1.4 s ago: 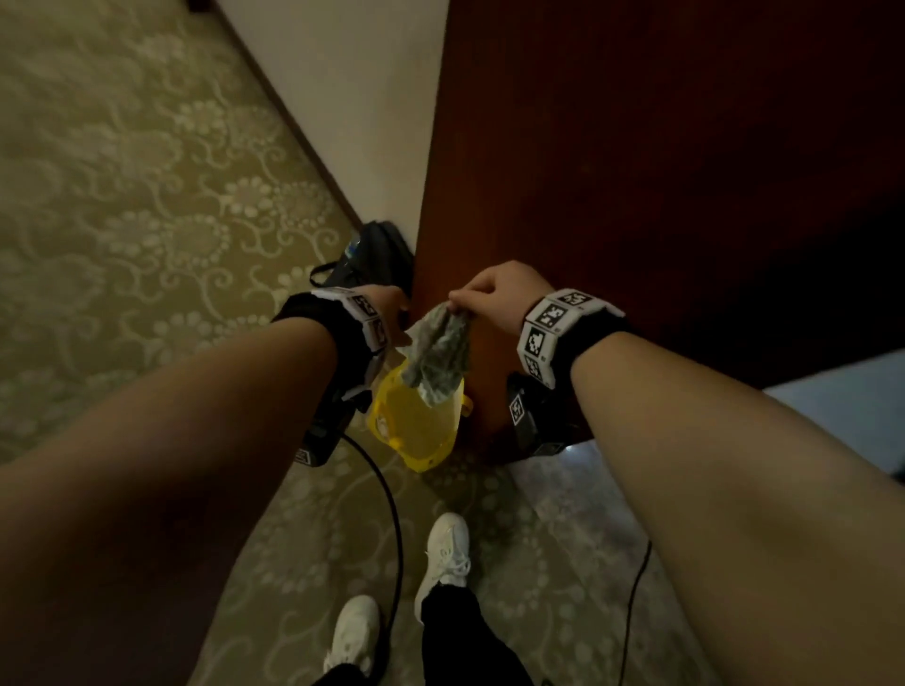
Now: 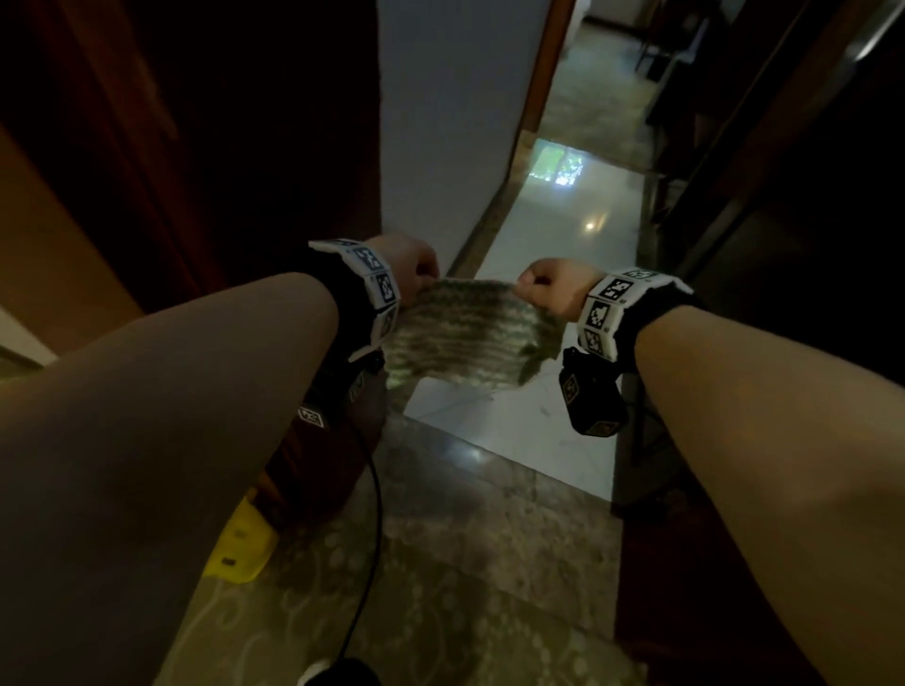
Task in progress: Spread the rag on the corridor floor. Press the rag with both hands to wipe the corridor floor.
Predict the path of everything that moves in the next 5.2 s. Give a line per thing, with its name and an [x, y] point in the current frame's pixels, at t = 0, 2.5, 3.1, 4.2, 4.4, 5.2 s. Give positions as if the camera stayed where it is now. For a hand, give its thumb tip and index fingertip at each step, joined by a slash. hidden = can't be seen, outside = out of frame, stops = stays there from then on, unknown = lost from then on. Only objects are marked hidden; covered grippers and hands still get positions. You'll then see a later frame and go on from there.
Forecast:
green and gray striped rag: [471, 334] [469, 373] [463, 382] [491, 386] [487, 376] [473, 344]
left hand: [438, 273]/[433, 272] [454, 354]/[450, 355] [448, 379]/[455, 366] [480, 391]/[487, 388] [478, 382]/[484, 378] [462, 361]/[469, 340]
right hand: [511, 286]/[517, 296] [493, 371]/[491, 371] [480, 395]/[472, 381] [491, 403]/[493, 390] [489, 392]/[488, 382] [473, 354]/[472, 348]

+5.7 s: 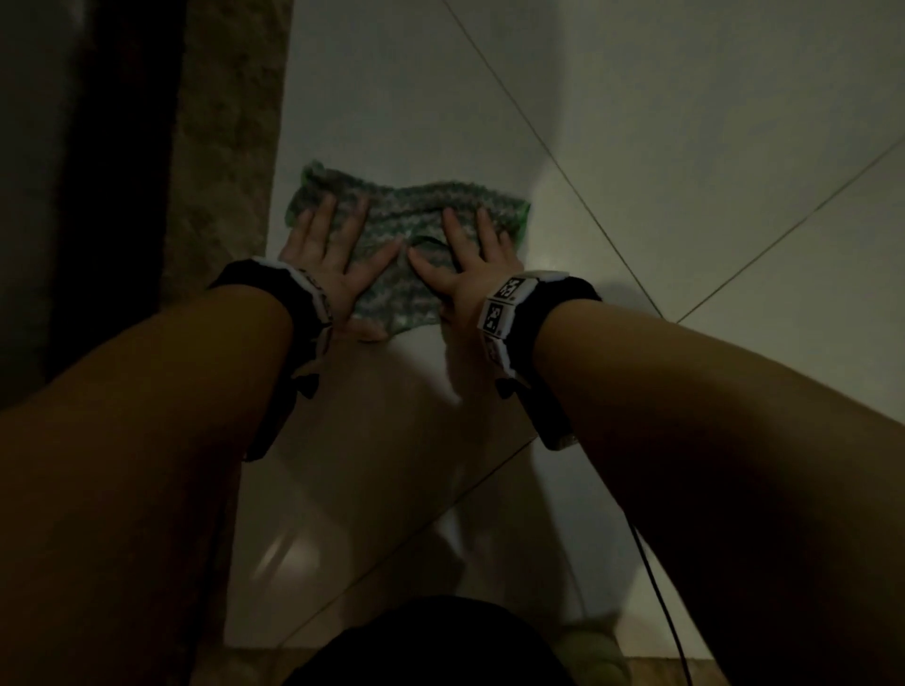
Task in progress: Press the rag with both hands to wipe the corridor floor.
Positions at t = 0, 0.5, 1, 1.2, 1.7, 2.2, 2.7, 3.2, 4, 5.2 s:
green and gray striped rag: [407, 246] [388, 343] [381, 444] [382, 464] [387, 470] [460, 469] [509, 392] [547, 255] [554, 245] [577, 369]
left hand: [390, 334]/[393, 229] [374, 429]/[373, 324] [362, 526]/[363, 425] [361, 551]/[363, 448] [362, 552]/[368, 453] [421, 546]/[444, 450] [482, 470]/[497, 372] [516, 334]/[538, 231] [531, 331]/[543, 226] [550, 448]/[566, 350]
right hand: [450, 332]/[404, 253] [424, 418]/[391, 352] [422, 524]/[386, 454] [426, 543]/[387, 471] [431, 551]/[397, 475] [483, 565]/[466, 472] [513, 473]/[518, 381] [542, 340]/[549, 243] [547, 327]/[562, 234] [573, 449]/[583, 353]

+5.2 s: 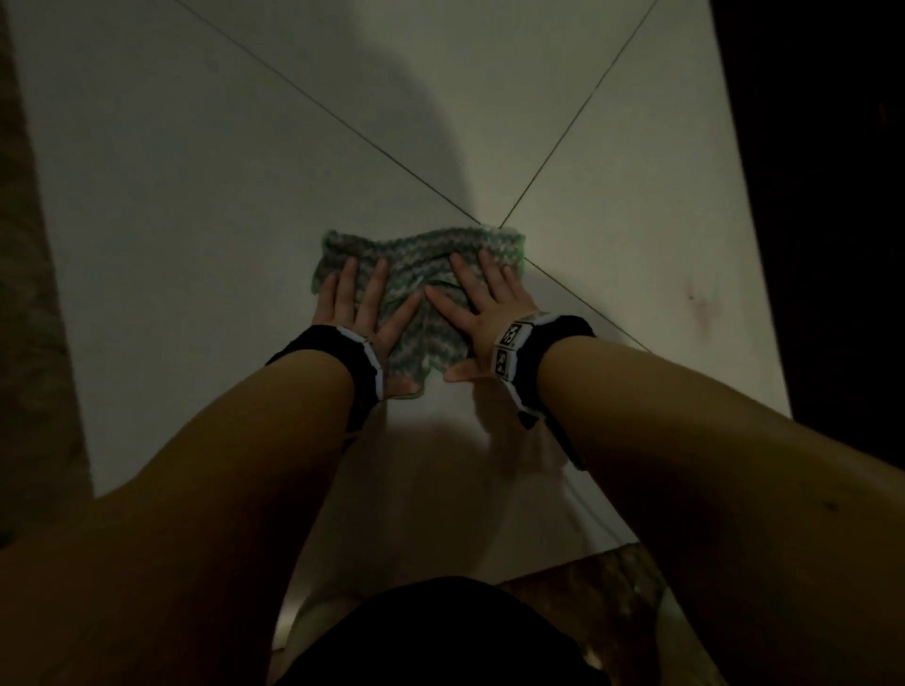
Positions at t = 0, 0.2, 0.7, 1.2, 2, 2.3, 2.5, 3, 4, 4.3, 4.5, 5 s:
green and gray striped rag: [423, 300] [429, 311] [472, 360] [537, 385] [657, 342] [679, 289] [675, 259] [666, 213] [466, 239] [457, 243] [460, 245] [541, 288]
left hand: [423, 385]/[410, 286] [430, 395]/[416, 298] [472, 436]/[460, 340] [525, 470]/[525, 365] [589, 410]/[645, 328] [633, 360]/[677, 268] [636, 333]/[672, 238] [658, 287]/[655, 192] [474, 317]/[452, 221] [467, 324]/[445, 224] [469, 324]/[448, 225] [557, 368]/[526, 274]
right hand: [443, 377]/[425, 283] [452, 393]/[434, 297] [502, 444]/[480, 352] [562, 472]/[540, 380] [644, 413]/[658, 333] [665, 356]/[681, 277] [663, 326]/[678, 245] [654, 280]/[664, 195] [472, 318]/[463, 221] [463, 322]/[455, 222] [466, 327]/[460, 230] [555, 366]/[540, 271]

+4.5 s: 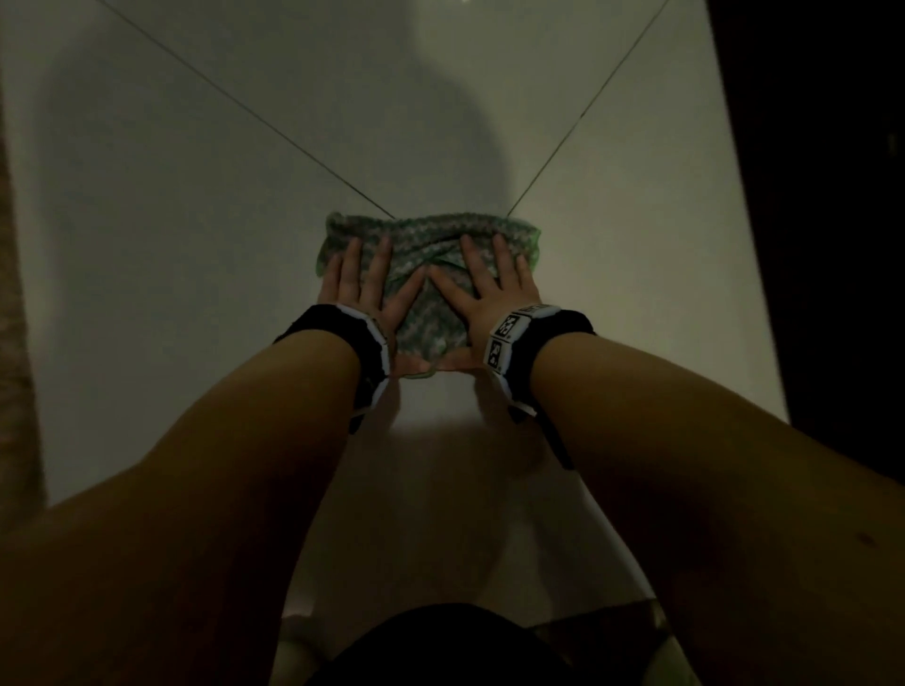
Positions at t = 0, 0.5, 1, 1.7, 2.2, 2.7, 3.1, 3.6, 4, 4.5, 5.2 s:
green and gray striped rag: [428, 283] [514, 328] [628, 364] [701, 438] [707, 520] [679, 521] [653, 514] [580, 519] [479, 540] [329, 579] [194, 604]
left hand: [436, 364]/[417, 261] [529, 413]/[500, 312] [638, 448]/[612, 350] [684, 518]/[696, 424] [668, 600]/[704, 510] [649, 605]/[674, 512] [625, 597]/[644, 501] [564, 608]/[575, 509] [464, 626]/[469, 527] outside/[314, 560] outside/[175, 598]
right hand: [431, 368]/[430, 266] [525, 412]/[514, 309] [632, 448]/[626, 351] [684, 521]/[703, 429] [695, 614]/[708, 509] [690, 618]/[682, 502] [682, 580]/[668, 493] [613, 605]/[588, 484] [521, 629]/[478, 507] [395, 654]/[327, 545] [283, 661]/[193, 562]

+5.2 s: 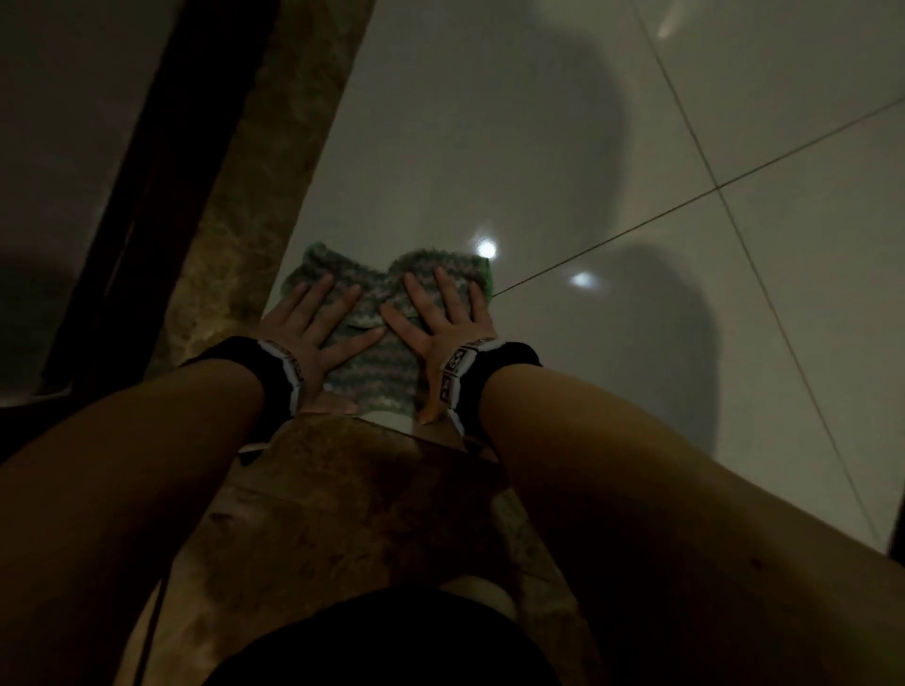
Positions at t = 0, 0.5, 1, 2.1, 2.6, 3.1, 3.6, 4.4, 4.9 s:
green and gray striped rag: [385, 330] [379, 317] [400, 291] [409, 289] [419, 202] [440, 115] [442, 108] [553, 142] [577, 177]
left hand: [373, 401]/[379, 314] [360, 391]/[377, 305] [369, 365]/[394, 277] [368, 317]/[373, 228] [406, 250]/[390, 145] [414, 170]/[420, 60] [418, 159]/[424, 50] [532, 198]/[533, 97] [550, 232]/[567, 136]
right hand: [419, 419]/[384, 304] [423, 408]/[382, 292] [435, 381]/[407, 263] [465, 379]/[427, 267] [452, 279]/[441, 186] [456, 199]/[458, 99] [455, 191]/[466, 94] [554, 207]/[574, 120] [576, 248]/[600, 161]

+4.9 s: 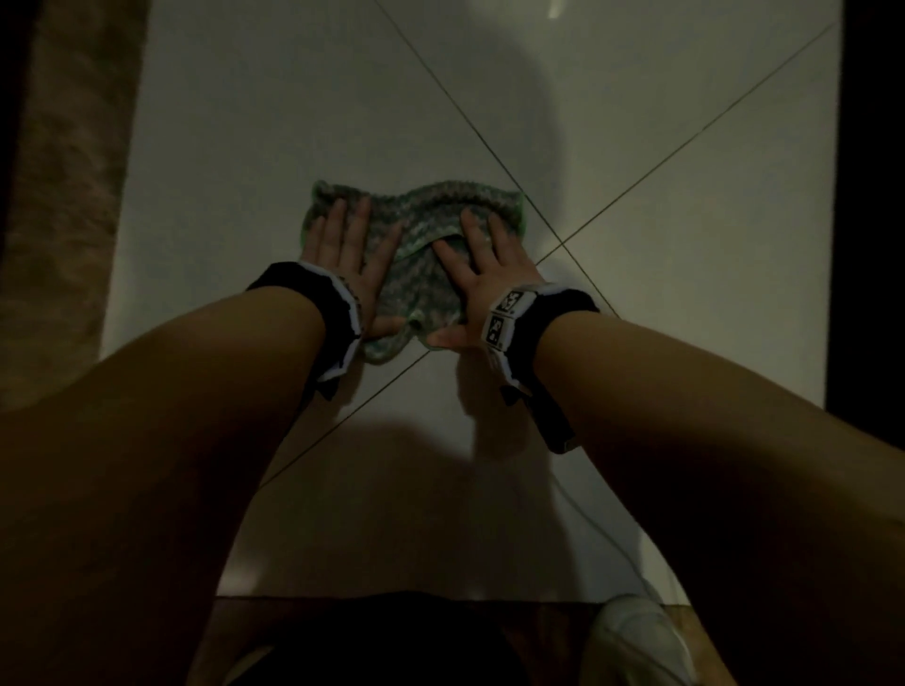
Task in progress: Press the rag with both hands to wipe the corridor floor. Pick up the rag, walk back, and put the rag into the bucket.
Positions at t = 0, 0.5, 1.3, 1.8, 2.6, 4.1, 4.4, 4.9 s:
green and gray striped rag: [413, 262] [422, 426] [503, 489] [552, 361] [646, 266] [690, 512] [698, 483] outside
left hand: [403, 321]/[392, 219] [403, 485]/[406, 377] [465, 546]/[496, 442] [535, 422]/[544, 322] [639, 326]/[633, 224] [652, 564]/[688, 481] [660, 514]/[675, 462] outside/[897, 434]
right hand: [425, 342]/[434, 238] [439, 518]/[446, 406] [529, 590]/[523, 476] [577, 443]/[568, 339] [659, 343]/[661, 244] [690, 594]/[708, 496] [717, 511]/[708, 495] outside

